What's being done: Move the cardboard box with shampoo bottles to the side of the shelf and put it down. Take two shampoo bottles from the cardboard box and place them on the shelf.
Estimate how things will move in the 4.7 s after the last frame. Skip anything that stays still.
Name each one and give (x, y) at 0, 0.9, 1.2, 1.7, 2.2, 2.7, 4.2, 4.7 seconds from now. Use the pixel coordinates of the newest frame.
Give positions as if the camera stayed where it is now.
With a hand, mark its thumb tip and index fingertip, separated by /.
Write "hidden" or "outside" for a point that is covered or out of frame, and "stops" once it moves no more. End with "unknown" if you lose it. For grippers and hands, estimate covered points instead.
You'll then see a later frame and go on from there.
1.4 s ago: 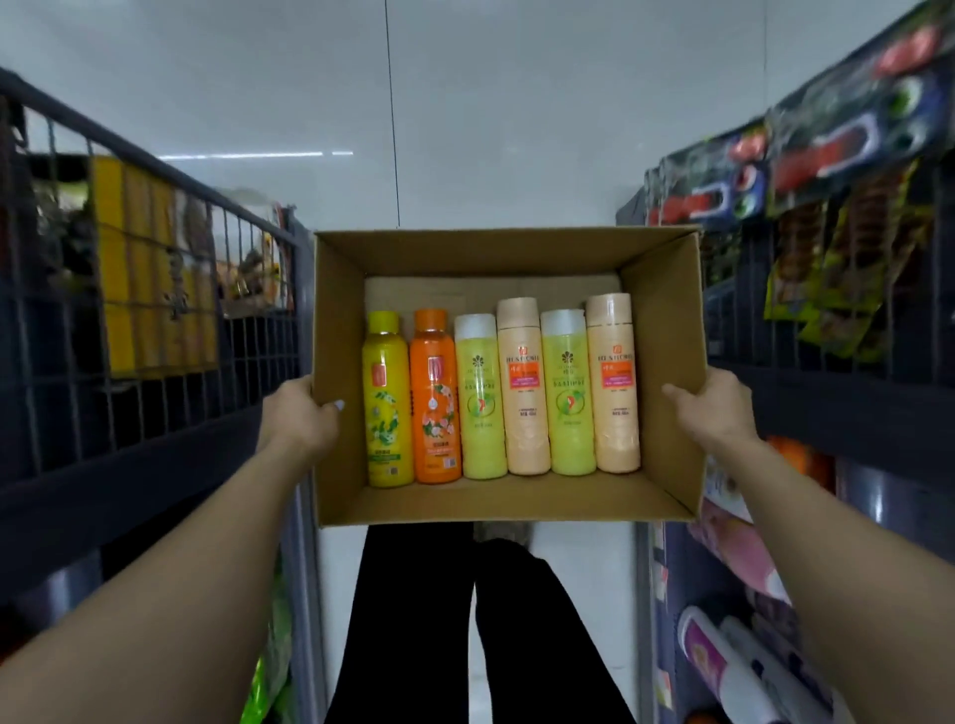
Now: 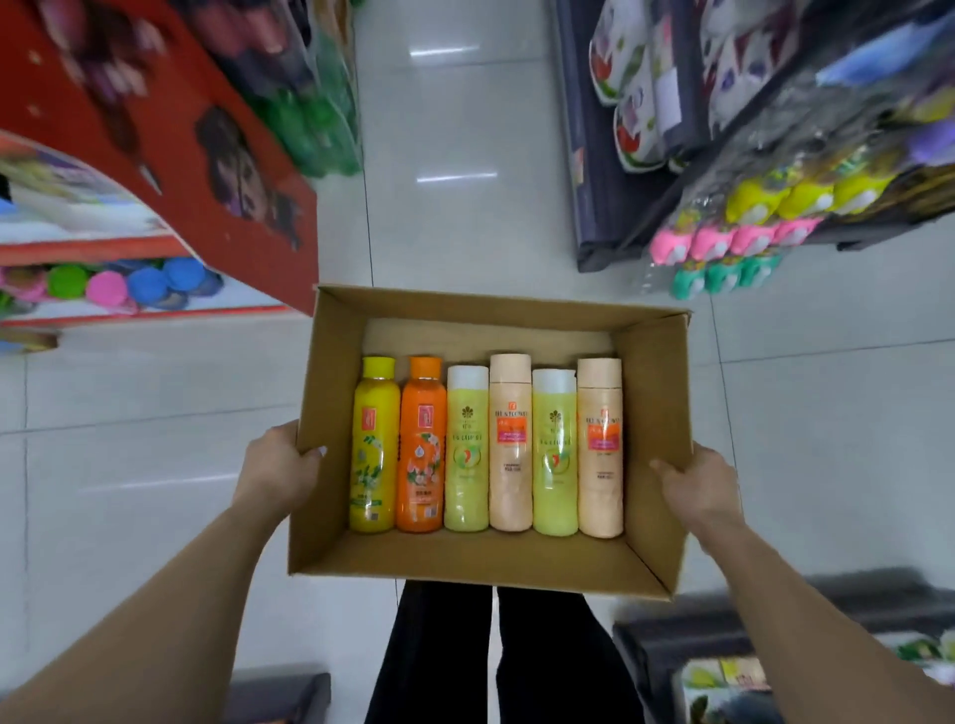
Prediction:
open cardboard box: (492, 440) (472, 137) (470, 132) (470, 162) (461, 169) (484, 184) (487, 175) (487, 175)
light green shampoo bottle with white cap: (555, 452) (555, 452) (555, 452) (555, 452) (555, 452) (555, 452) (502, 255) (502, 256)
peach shampoo bottle: (600, 446) (600, 446) (600, 446) (600, 446) (600, 446) (600, 446) (507, 285) (507, 285)
left hand: (317, 444)/(316, 438) (347, 107)/(353, 115) (368, 97)/(368, 106) (393, 119)/(390, 123) (394, 119)/(393, 124) (428, 135)/(423, 138) (493, 266)/(492, 245) (494, 265)/(492, 249)
right hand: (658, 463)/(664, 449) (577, 249)/(585, 265) (553, 239)/(560, 251) (514, 266)/(515, 266) (498, 273)/(501, 274) (509, 291)/(514, 294) (491, 273)/(507, 289) (490, 272)/(509, 291)

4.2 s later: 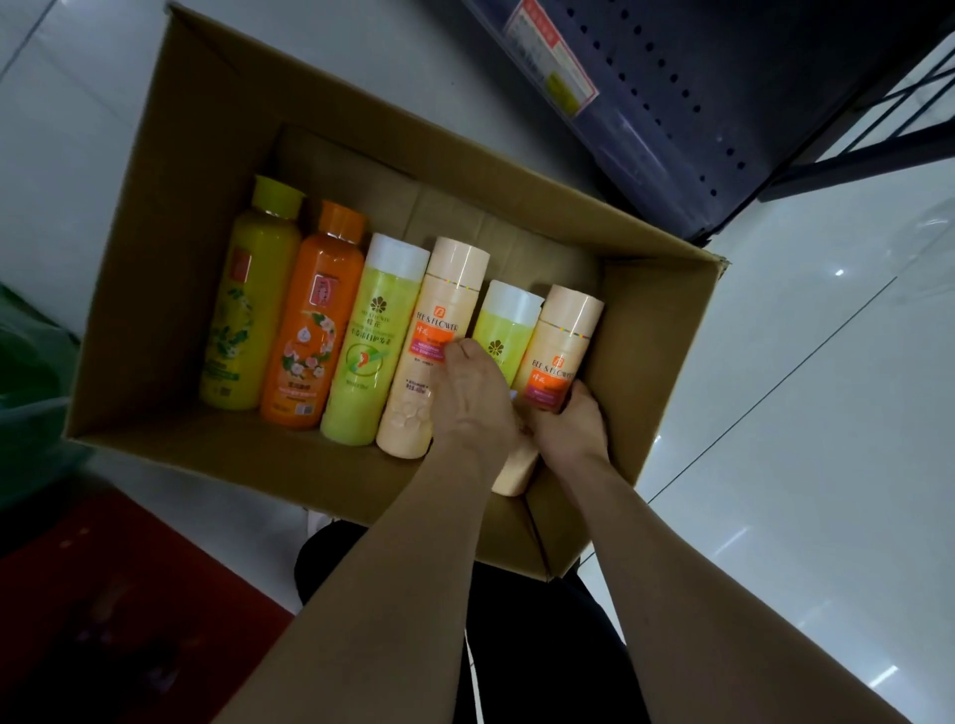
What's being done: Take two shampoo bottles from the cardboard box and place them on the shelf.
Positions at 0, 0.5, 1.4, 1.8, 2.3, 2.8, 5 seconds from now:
left hand: (503, 382)/(462, 336) (499, 375)/(468, 340) (154, 311)/(135, 255) unknown
right hand: (508, 395)/(545, 381) (505, 396)/(551, 381) (234, 370)/(298, 223) unknown

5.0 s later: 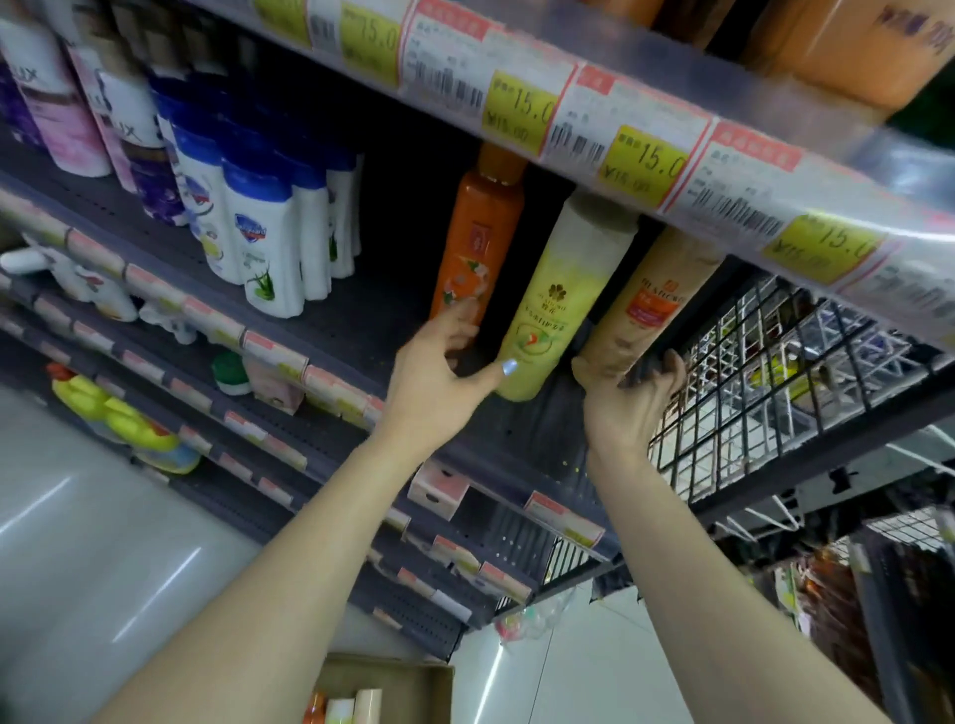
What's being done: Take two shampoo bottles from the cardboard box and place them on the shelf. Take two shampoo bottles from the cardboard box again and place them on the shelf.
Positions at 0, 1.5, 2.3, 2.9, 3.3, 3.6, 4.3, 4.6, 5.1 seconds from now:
light green shampoo bottle with white cap: (340, 711) outside outside outside outside (306, 723) (337, 584) (465, 461) (549, 336)
peach shampoo bottle: (367, 706) outside outside outside outside (375, 701) (455, 589) (554, 502) (636, 371)
peach shampoo bottle: (646, 311) hidden hidden hidden hidden hidden (669, 316) (669, 316) hidden
left hand: (517, 366)/(479, 299) outside outside outside outside/(320, 722) outside/(312, 693) (378, 600)/(349, 523) (510, 495)/(469, 386) (575, 384)/(534, 292)
right hand: (571, 352)/(651, 353) outside outside outside outside/(370, 720) (363, 723)/(371, 695) (441, 618)/(457, 565) (530, 527)/(549, 476) (603, 383)/(636, 356)

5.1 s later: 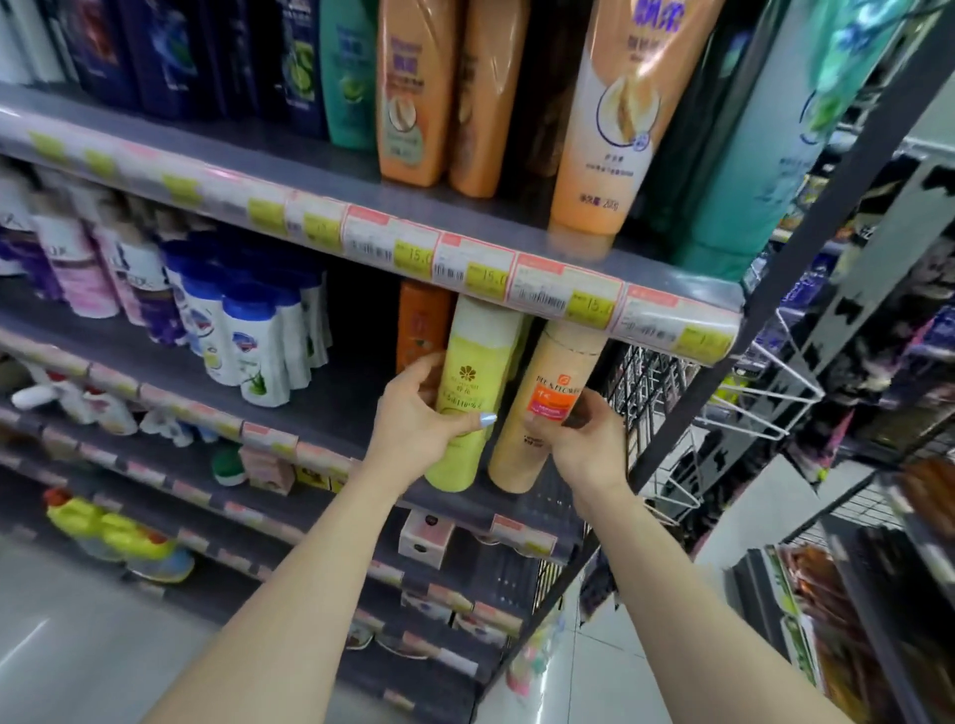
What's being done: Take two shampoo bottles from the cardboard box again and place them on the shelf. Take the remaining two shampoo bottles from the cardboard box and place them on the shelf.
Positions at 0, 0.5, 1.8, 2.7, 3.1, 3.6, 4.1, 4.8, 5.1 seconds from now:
yellow shampoo bottle: outside outside outside outside outside outside outside outside (224, 630)
orange shampoo bottle: outside outside outside outside outside outside outside (336, 705) (331, 629)
light green shampoo bottle with white cap: (472, 391) (477, 395) (514, 401) stops
peach shampoo bottle: (543, 406) (552, 391) (549, 380) stops
left hand: (496, 423)/(460, 361) (500, 427)/(462, 369) (414, 502)/(391, 458) outside outside outside outside outside (275, 647)/(225, 632)
right hand: (522, 419)/(546, 395) (532, 401)/(553, 381) (506, 466)/(550, 431) outside outside outside outside outside/(333, 689) (319, 663)/(327, 606)

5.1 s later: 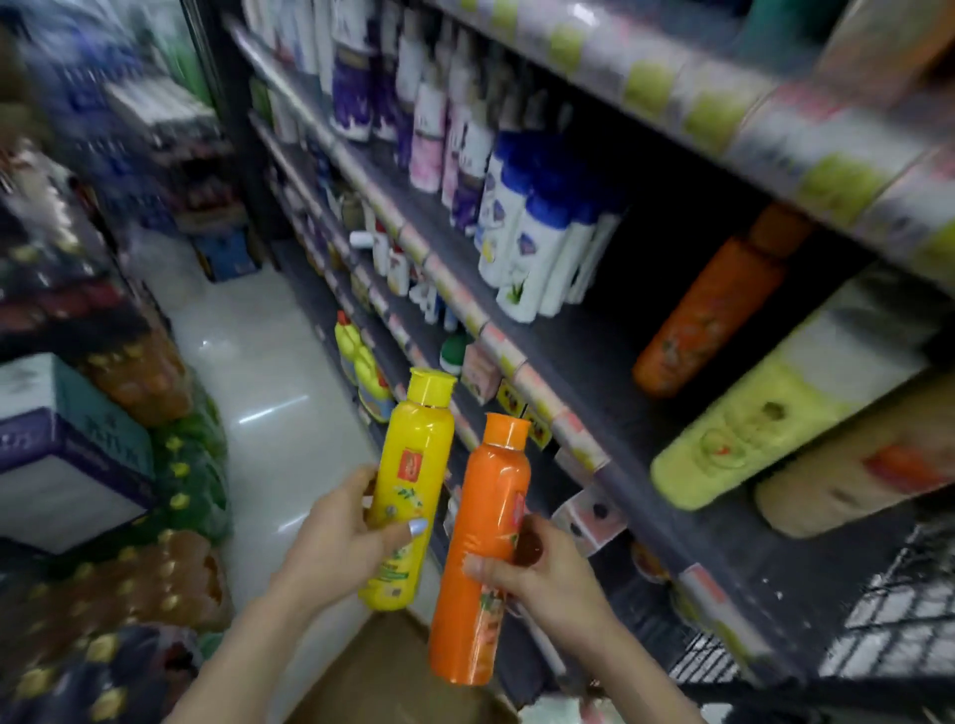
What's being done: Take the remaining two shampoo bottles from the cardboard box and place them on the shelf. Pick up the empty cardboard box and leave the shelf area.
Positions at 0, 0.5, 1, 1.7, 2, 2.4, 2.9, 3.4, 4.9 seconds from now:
yellow shampoo bottle: (407, 490) (515, 317) (599, 267) (642, 272) (640, 274) (642, 270) (639, 268) (613, 281) hidden
orange shampoo bottle: (480, 552) (583, 377) (651, 323) (680, 326) (678, 328) (678, 326) (678, 324) (673, 330) hidden
left hand: (436, 533)/(405, 491) (524, 361)/(519, 325) (592, 306)/(601, 265) (637, 308)/(636, 268) (635, 306)/(640, 266) (637, 307)/(639, 264) (629, 310)/(629, 258) (454, 395)/(460, 375) (360, 611)/(362, 600)
right hand: (461, 575)/(484, 529) (552, 391)/(598, 376) (617, 332)/(675, 339) (630, 335)/(704, 352) (630, 333)/(702, 352) (625, 327)/(701, 355) (599, 329)/(702, 364) (439, 487)/(483, 478) outside

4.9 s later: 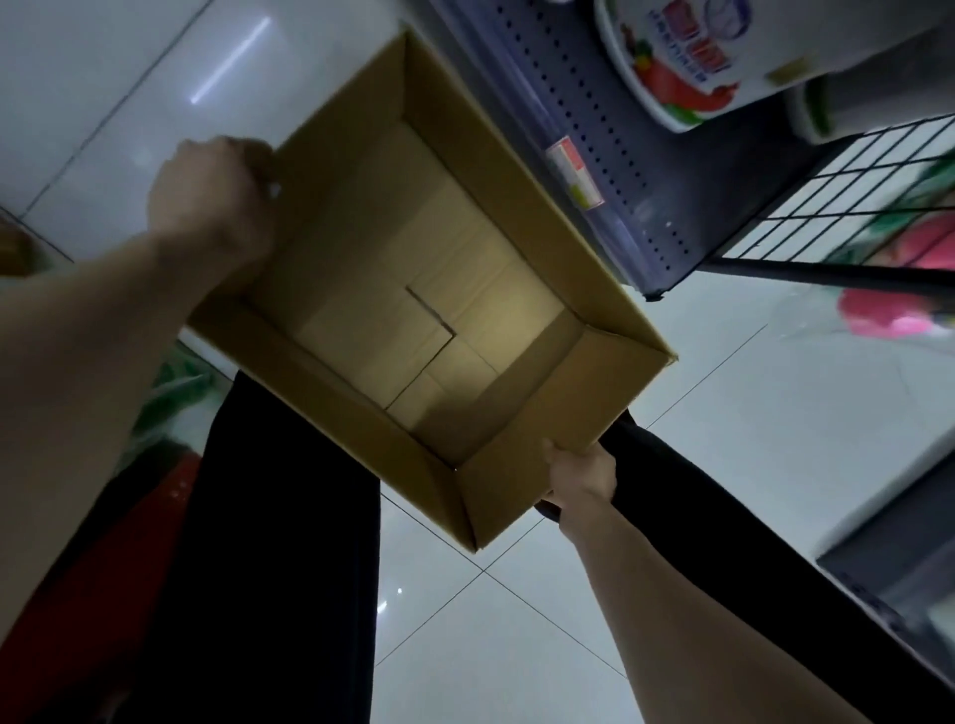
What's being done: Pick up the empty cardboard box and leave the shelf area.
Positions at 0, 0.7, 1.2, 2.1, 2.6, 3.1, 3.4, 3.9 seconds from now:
open cardboard box: (433, 299) (515, 576) hidden outside outside outside outside outside
right hand: (547, 440)/(549, 434) (839, 702)/(834, 686) outside outside outside outside outside outside

